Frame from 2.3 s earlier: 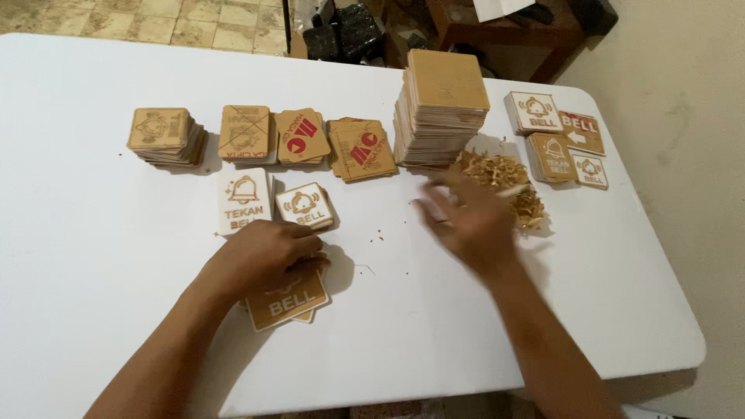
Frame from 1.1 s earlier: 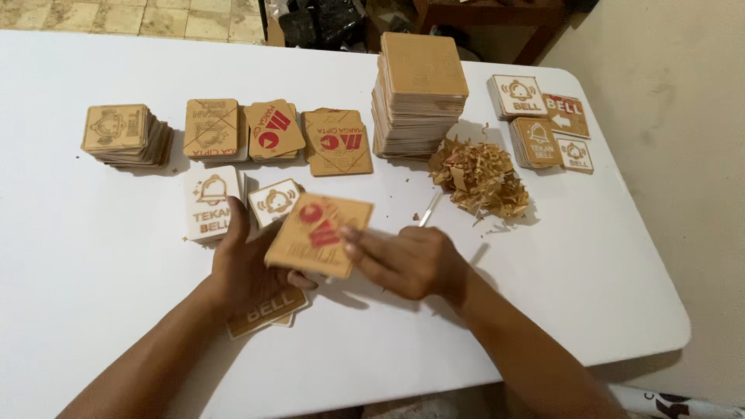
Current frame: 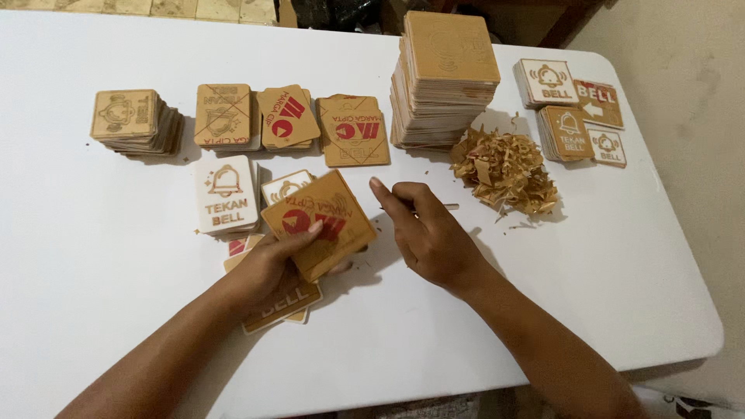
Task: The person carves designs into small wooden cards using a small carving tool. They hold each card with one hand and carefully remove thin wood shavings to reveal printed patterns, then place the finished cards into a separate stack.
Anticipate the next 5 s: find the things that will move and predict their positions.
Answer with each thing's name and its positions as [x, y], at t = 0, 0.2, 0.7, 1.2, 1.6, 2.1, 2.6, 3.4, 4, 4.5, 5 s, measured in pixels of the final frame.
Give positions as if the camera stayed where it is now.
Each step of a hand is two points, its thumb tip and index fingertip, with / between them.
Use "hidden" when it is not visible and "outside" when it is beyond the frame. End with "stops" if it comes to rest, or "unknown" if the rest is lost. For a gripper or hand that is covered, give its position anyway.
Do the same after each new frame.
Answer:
brown square card with red MC logo: [319, 223] [313, 218] [314, 216] [310, 216] [310, 216] [313, 228] [315, 232] [317, 232] [320, 225] [324, 228] [347, 226]
thin silver carving tool: [442, 207] hidden hidden hidden hidden [360, 199] [359, 199] hidden hidden [386, 211] hidden
left hand: [330, 225]/[339, 210] [323, 225]/[332, 209] [340, 242]/[350, 224] [347, 238]/[352, 231] [352, 244]/[355, 234] [345, 263]/[348, 268] [350, 261]/[351, 266] [353, 259]/[354, 264] [349, 263]/[357, 247] [343, 267]/[354, 238] [342, 259]/[348, 225]
right hand: [400, 217]/[372, 187] [393, 216]/[368, 196] [381, 219]/[364, 207] [380, 222]/[363, 211] [379, 222]/[363, 210] [374, 225]/[356, 209] [373, 224]/[355, 207] [371, 219]/[358, 199] [382, 211]/[363, 189] [392, 219]/[370, 200] [410, 236]/[384, 223]

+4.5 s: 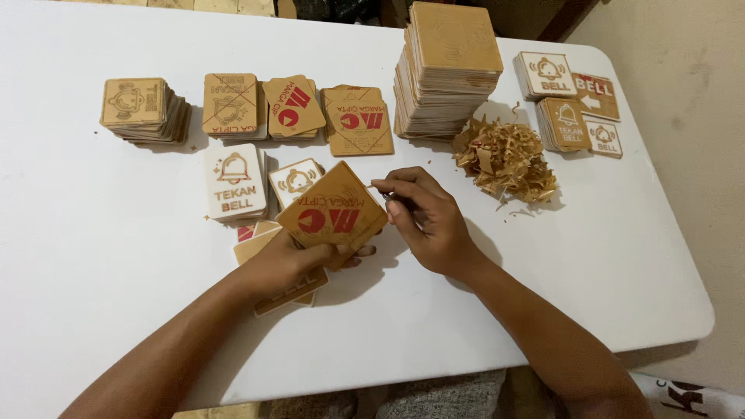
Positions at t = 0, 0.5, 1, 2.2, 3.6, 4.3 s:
brown square card with red MC logo: [332, 213] [354, 211] [338, 193] [338, 224] [351, 221] [349, 206]
thin silver carving tool: [392, 197] hidden hidden hidden [417, 198] hidden
long thin peeled brown strip: hidden hidden [376, 233] [391, 222] [401, 208] [400, 187]
left hand: [350, 252]/[359, 224] [349, 244]/[354, 212] [330, 210]/[320, 177] [351, 237]/[353, 218] [352, 231]/[338, 174] [341, 219]/[328, 171]
right hand: [398, 204]/[376, 186] [415, 220]/[391, 208] [411, 232]/[386, 230] [419, 226]/[408, 219] [382, 239]/[415, 147] [409, 189]/[397, 180]

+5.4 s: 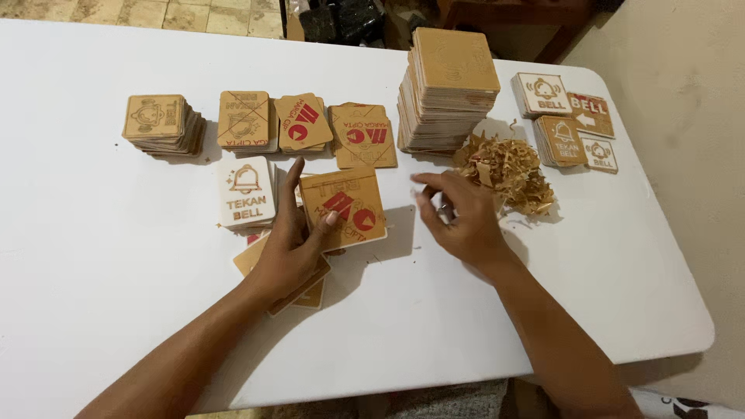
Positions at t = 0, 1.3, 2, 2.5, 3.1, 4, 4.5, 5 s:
brown square card with red MC logo: [343, 209] [355, 225] [367, 231] [365, 233] [363, 266] [351, 290] [360, 223] [363, 225]
thin silver carving tool: [446, 209] [483, 191] [492, 190] [484, 195] hidden hidden [596, 184] [582, 180]
long thin peeled brown strip: [402, 186] [420, 182] [431, 194] [431, 195] [433, 219] [446, 176] hidden hidden
left hand: [337, 216]/[307, 157] [356, 256]/[335, 180] [360, 246]/[358, 191] [354, 229]/[337, 187] [350, 239]/[363, 210] [357, 245]/[368, 244] [344, 221]/[340, 191] [345, 227]/[343, 204]
right hand: [417, 194]/[410, 179] [455, 163]/[449, 164] [466, 169]/[456, 169] [502, 156]/[492, 155] [458, 192]/[454, 184] [456, 182]/[449, 177] [518, 139]/[520, 135] [501, 145]/[517, 120]

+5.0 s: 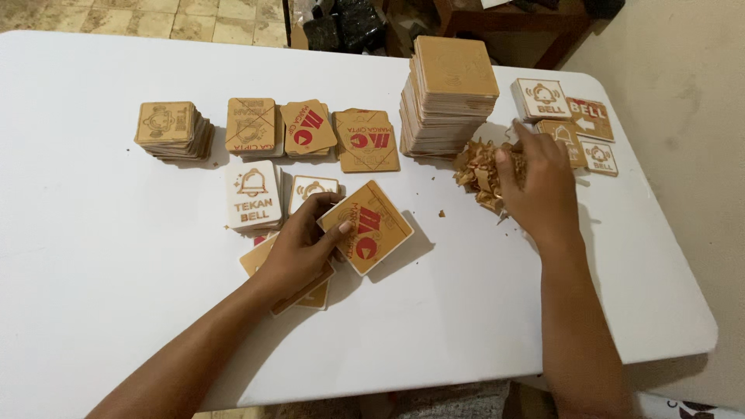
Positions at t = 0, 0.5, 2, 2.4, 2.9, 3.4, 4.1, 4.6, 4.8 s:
brown square card with red MC logo: [365, 227] [368, 221] [351, 235] [352, 236] [352, 234] [355, 237] [359, 235] stops
thin silver carving tool: [581, 183] [527, 189] [460, 231] [460, 233] [459, 235] [459, 238] [459, 236] [545, 207] [582, 194]
left hand: [348, 229]/[346, 207] [343, 222]/[343, 215] [331, 251]/[351, 238] [335, 256]/[357, 240] [345, 257]/[367, 246] [346, 258]/[371, 249] [359, 240]/[365, 254] stops
right hand: [500, 149]/[516, 125] [462, 209]/[474, 200] [397, 230]/[380, 222] [395, 231]/[379, 225] [397, 233]/[380, 225] [394, 234]/[379, 228] [398, 227]/[379, 217] [445, 194]/[425, 181] [515, 157]/[501, 141]

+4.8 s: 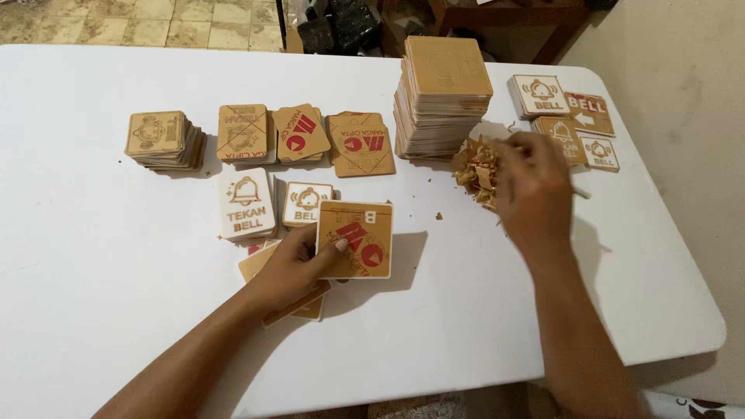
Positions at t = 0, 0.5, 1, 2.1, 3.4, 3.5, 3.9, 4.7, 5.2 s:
brown square card with red MC logo: [354, 240] [354, 235] [355, 241] [358, 247] [359, 248] [359, 249] [360, 249] [361, 250] [361, 256]
thin silver carving tool: [579, 193] [600, 199] [455, 224] [463, 230] [457, 236] stops
left hand: [352, 251]/[357, 258] [348, 243]/[341, 201] [348, 245]/[344, 198] [355, 249]/[348, 211] [353, 252]/[351, 210] [356, 258]/[354, 213] [355, 256]/[351, 212] [356, 259]/[355, 213] [356, 266]/[357, 218]
right hand: [509, 157]/[494, 141] [537, 155]/[528, 125] [394, 229]/[379, 223] [394, 234]/[377, 225] [385, 247]/[371, 235] [385, 246]/[369, 236] [387, 245]/[372, 235] [389, 247]/[372, 233] [386, 243]/[371, 228]

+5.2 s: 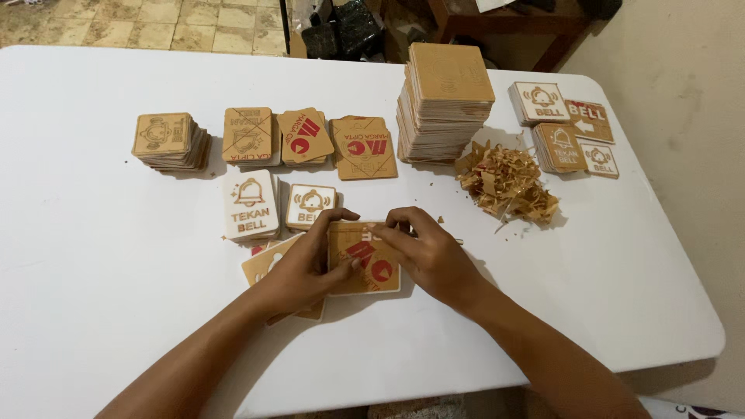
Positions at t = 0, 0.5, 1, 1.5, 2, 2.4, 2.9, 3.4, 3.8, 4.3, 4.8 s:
thin silver carving tool: [458, 241] [579, 218] [517, 231] [454, 244] [452, 247] [452, 251] [450, 253] [463, 242] [453, 243] hidden hidden
left hand: [358, 267]/[360, 220] [355, 267]/[356, 218] [357, 266]/[358, 220] [360, 268]/[362, 221] [359, 267]/[361, 220] [360, 267]/[360, 220] [362, 272]/[364, 222] [367, 276]/[367, 225] [363, 275]/[366, 225] [363, 275]/[375, 209] [362, 275]/[370, 204]
right hand: [389, 244]/[374, 230] [513, 180]/[504, 167] [484, 181]/[473, 157] [385, 252]/[369, 242] [382, 262]/[365, 244] [382, 259]/[364, 245] [378, 260]/[361, 241] [395, 243]/[378, 229] [387, 250]/[371, 240] [401, 241]/[380, 229] [402, 244]/[380, 235]

